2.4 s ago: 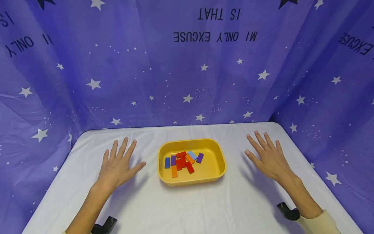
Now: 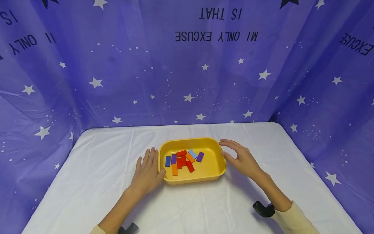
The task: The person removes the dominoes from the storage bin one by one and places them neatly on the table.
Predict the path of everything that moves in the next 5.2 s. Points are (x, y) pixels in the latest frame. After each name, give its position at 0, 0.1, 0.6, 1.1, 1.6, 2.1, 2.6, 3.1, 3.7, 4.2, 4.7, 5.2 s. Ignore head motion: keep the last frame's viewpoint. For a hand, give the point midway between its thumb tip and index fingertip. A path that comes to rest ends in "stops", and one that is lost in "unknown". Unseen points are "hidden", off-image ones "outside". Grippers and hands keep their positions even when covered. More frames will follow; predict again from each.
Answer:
purple domino: (200, 157) (200, 157) (200, 157) (200, 157) (200, 156) (197, 155) (197, 155) (198, 155) (201, 147) (221, 141) (242, 146) (246, 153)
right hand: (220, 150) (217, 150) (206, 151) (202, 155) (198, 157) (196, 156) (194, 156) (196, 155) (200, 148) (220, 142) (242, 146) (246, 154)

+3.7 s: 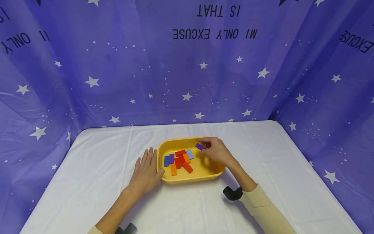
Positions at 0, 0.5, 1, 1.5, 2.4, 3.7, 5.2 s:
purple domino: (200, 147) (219, 140) (241, 145) (245, 152) (244, 153) stops
right hand: (199, 147) (219, 141) (240, 146) (245, 153) (243, 155) (244, 148) (190, 163)

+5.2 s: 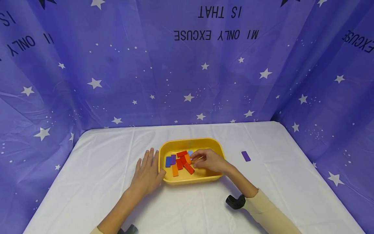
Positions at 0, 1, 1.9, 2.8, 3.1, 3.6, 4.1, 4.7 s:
red domino: (189, 168) (189, 168) (189, 167) (202, 153) (213, 149) (231, 148) (246, 149) (253, 153)
right hand: (191, 163) (186, 168) (188, 167) (202, 152) (212, 147) (231, 146) (246, 147) (253, 151)

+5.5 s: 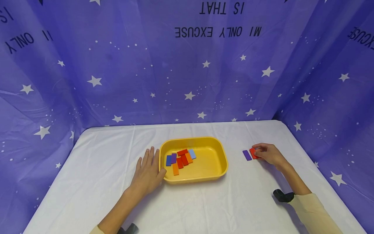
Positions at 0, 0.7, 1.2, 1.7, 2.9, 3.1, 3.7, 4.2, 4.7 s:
right hand: (254, 151) (254, 150) (250, 144) (230, 141) (195, 151) (193, 151) (191, 153) stops

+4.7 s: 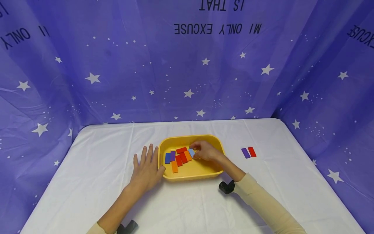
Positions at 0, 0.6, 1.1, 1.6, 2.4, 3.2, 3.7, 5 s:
light blue domino: (192, 153) (192, 153) (193, 151) (195, 150) (220, 145) (247, 148) (256, 147) (259, 150)
right hand: (190, 154) (190, 154) (191, 153) (193, 152) (219, 146) (246, 148) (256, 148) (258, 150)

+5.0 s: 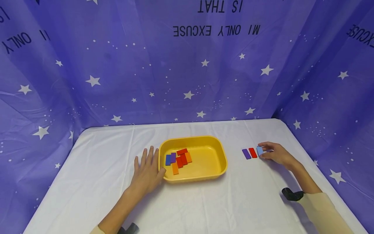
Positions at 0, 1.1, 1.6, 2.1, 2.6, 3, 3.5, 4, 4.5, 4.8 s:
right hand: (259, 151) (258, 148) (245, 145) (224, 147) (206, 149) (196, 150) (191, 151) (187, 154) stops

